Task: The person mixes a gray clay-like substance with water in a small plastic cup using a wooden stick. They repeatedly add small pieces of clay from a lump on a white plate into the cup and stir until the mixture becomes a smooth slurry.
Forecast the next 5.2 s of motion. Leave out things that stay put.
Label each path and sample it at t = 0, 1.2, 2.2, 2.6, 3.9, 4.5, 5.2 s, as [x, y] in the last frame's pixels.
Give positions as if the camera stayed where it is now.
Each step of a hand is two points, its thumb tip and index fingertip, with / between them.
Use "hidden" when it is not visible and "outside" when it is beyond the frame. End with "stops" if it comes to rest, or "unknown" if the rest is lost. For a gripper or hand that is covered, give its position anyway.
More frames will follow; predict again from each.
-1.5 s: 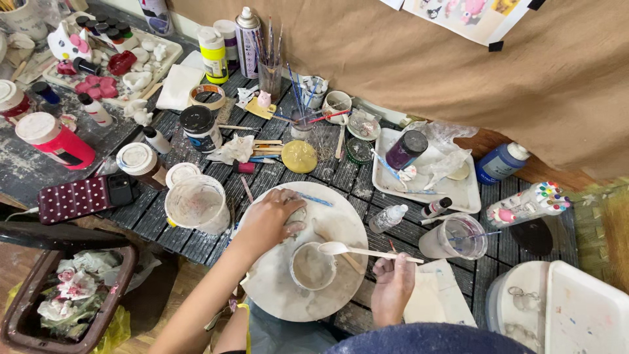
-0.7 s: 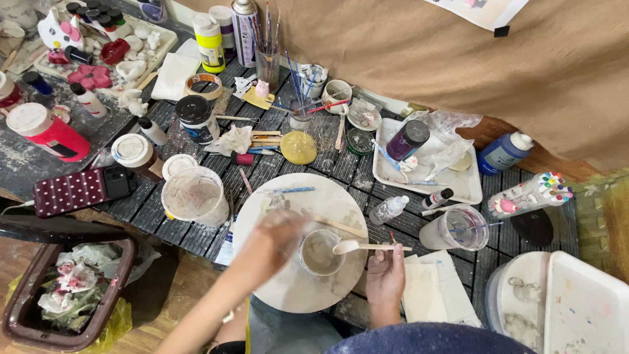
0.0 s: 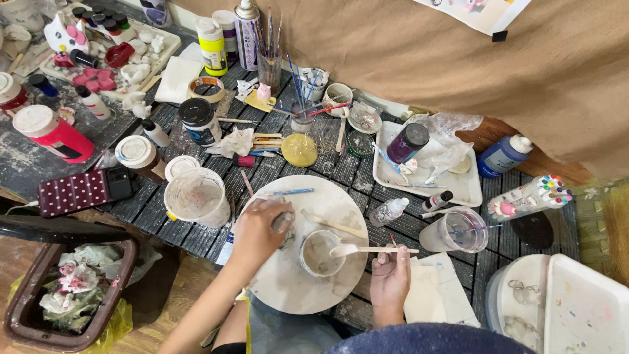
long white plastic spoon: [371, 250] [375, 252] [375, 258] [378, 265] [375, 263] stops
gray clay lump: [281, 218] [280, 214] [281, 206] [281, 206] [284, 208] [286, 210] [291, 210]
left hand: [289, 219]/[289, 211] [285, 213]/[280, 201] [297, 247]/[301, 234] [300, 260]/[312, 237] [292, 219]/[284, 193] [298, 206]/[290, 197] [295, 238]/[303, 195]
right hand: [405, 250]/[398, 247] [407, 252]/[399, 252] [409, 263]/[402, 258] [419, 270]/[413, 264] [414, 268]/[407, 263] [410, 266]/[403, 260] [407, 266]/[400, 261]

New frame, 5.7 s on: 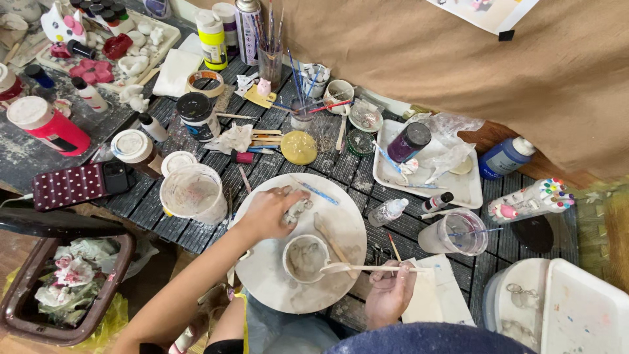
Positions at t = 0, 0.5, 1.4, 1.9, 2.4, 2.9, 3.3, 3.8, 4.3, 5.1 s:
gray clay lump: [294, 207] [282, 197] [291, 216] [303, 210] [309, 210] [300, 212] [300, 212] [300, 212] [300, 212] [314, 213]
left hand: [293, 225]/[307, 194] [280, 223]/[282, 179] [283, 246]/[288, 199] [304, 231]/[291, 203] [296, 223]/[294, 207] [284, 214]/[289, 207] [293, 241]/[302, 227] [298, 268]/[305, 254] [296, 240]/[297, 219] [318, 226]/[302, 200]
right hand: [407, 269]/[400, 264] [406, 268]/[399, 264] [406, 268]/[399, 263] [408, 270]/[399, 264] [408, 269]/[400, 265] [408, 269]/[400, 264] [411, 272]/[405, 268] [421, 281]/[417, 275] stops

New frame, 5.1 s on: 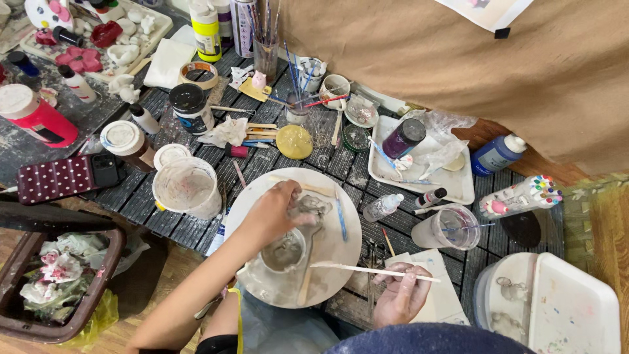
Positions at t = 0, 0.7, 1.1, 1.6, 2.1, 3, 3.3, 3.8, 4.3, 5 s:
long white plastic spoon: [374, 271] [374, 270] [371, 270] [371, 269] [371, 269] [360, 252] [369, 268] [371, 298] [362, 256] [374, 281]
small plastic cup of clay slurry: [283, 249] [283, 249] [283, 249] [283, 249] [273, 246] [283, 249] [295, 250] [305, 259] [299, 262] [297, 253]
left hand: [313, 221]/[296, 196] [299, 218]/[294, 202] [289, 207]/[292, 201] [281, 238]/[290, 227] [280, 260]/[283, 234] [287, 285]/[270, 225] [295, 286]/[272, 230] [299, 292]/[269, 239] [301, 294]/[273, 241] [303, 291]/[279, 238]
right hand: [414, 272]/[409, 266] [411, 272]/[407, 268] [410, 272]/[405, 268] [410, 270]/[405, 264] [407, 272]/[408, 267] [394, 263]/[382, 261] [405, 282]/[393, 279] [405, 319]/[394, 312] [398, 267]/[387, 263] [406, 293]/[394, 286]

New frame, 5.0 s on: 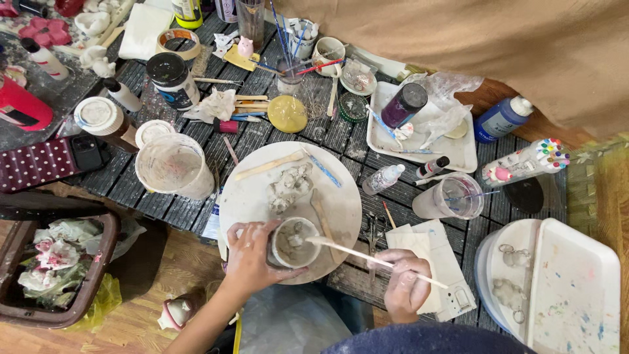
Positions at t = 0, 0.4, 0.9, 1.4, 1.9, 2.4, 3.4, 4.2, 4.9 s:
long white plastic spoon: [374, 261] [358, 263] [347, 249] [350, 245] [347, 241] [341, 235] [345, 252] [323, 243] [351, 252]
left hand: [302, 272]/[276, 221] [306, 267]/[287, 216] [310, 277]/[287, 218] stops
right hand: [407, 271]/[395, 264] [372, 272]/[370, 269] [363, 247]/[356, 250] [370, 243]/[359, 251] [350, 240]/[342, 245] [342, 224]/[341, 230] [341, 252]/[332, 251] [324, 235]/[317, 238] [357, 252]/[348, 255]

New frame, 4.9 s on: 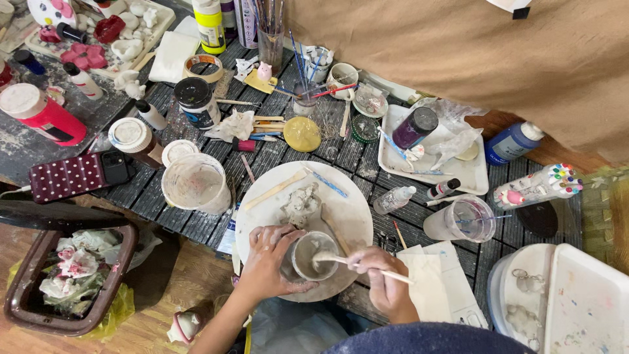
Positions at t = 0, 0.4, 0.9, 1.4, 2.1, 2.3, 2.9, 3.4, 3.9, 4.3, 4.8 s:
long white plastic spoon: [362, 265] [357, 265] [369, 257] [346, 277] [355, 274] [353, 271] [356, 266] [366, 264] [368, 263] [358, 264] [360, 266]
left hand: [313, 287]/[301, 233] [314, 287]/[301, 233] [313, 288]/[301, 232] [314, 287]/[301, 232] [314, 286]/[300, 230] [314, 287]/[301, 231] [315, 286]/[301, 230] [315, 286]/[302, 231] [313, 289]/[301, 230] [296, 260]/[292, 223] [296, 233]/[282, 204]
right hand: [368, 266]/[358, 268] [357, 262]/[355, 264] [382, 258]/[368, 257] [351, 271]/[344, 274] [356, 273]/[350, 278] [364, 270]/[356, 277] [365, 265]/[356, 273] [375, 265]/[363, 271] [374, 263]/[364, 270] [371, 262]/[362, 271] [367, 264]/[357, 272]

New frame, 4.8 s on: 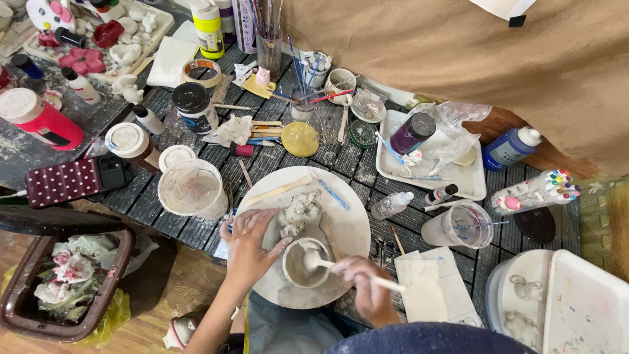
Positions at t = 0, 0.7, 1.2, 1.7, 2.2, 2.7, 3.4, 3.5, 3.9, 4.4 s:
long white plastic spoon: [354, 272] [364, 272] [366, 271] [368, 269] [367, 270] [364, 270] [363, 269] [364, 267] [355, 276] [358, 267]
gray clay lump: [299, 213] [294, 204] [266, 203] [281, 205] [291, 199] [284, 199] stops
left hand: [291, 239]/[276, 210] [305, 209]/[303, 191] [282, 200]/[273, 199] [298, 224]/[296, 178] [299, 207]/[307, 191] [276, 214]/[264, 177] [282, 237]/[272, 210] [281, 236]/[272, 211] [275, 240]/[278, 222] [278, 239]/[277, 218]
right hand: [361, 269]/[352, 278] [370, 271]/[362, 277] [374, 270]/[364, 273] [375, 269]/[365, 272] [373, 269]/[364, 274] [374, 274]/[360, 276] [371, 269]/[358, 274] [374, 267]/[362, 272] [369, 272]/[357, 277] [372, 264]/[359, 271]

